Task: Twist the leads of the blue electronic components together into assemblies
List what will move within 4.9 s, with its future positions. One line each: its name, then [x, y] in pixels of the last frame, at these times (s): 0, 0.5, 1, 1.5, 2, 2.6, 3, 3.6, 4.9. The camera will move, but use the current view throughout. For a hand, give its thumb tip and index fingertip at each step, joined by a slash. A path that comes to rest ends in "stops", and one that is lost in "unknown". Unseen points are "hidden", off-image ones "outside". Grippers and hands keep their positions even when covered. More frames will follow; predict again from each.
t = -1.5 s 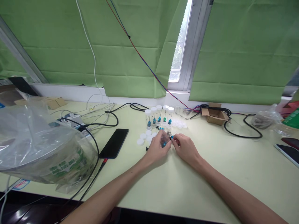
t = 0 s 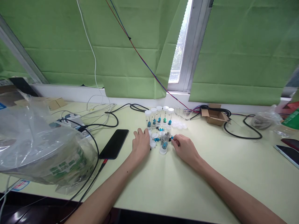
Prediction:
white plastic vial cap: hidden hidden [158, 133] [162, 135] [163, 136] [164, 135] [166, 135] [167, 135] [170, 134]
left hand: [141, 143]/[146, 136] [143, 138]/[148, 134] [162, 134]/[160, 134] [166, 135]/[163, 135] [166, 135]/[163, 136] [160, 127]/[161, 135] [168, 136]/[169, 135] [171, 138]/[168, 138] [171, 140]/[170, 132]
right hand: [173, 140]/[174, 145] [173, 140]/[174, 145] [171, 141]/[168, 140] [169, 144]/[164, 143] [169, 145]/[159, 140] [169, 145]/[162, 141] [170, 143]/[164, 138] [171, 142]/[165, 137] [173, 139]/[168, 131]

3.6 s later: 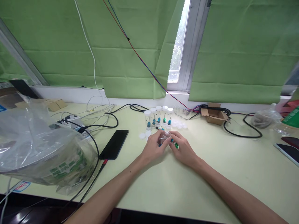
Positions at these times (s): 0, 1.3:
right hand: [170, 142]/[164, 137] [172, 139]/[168, 131]

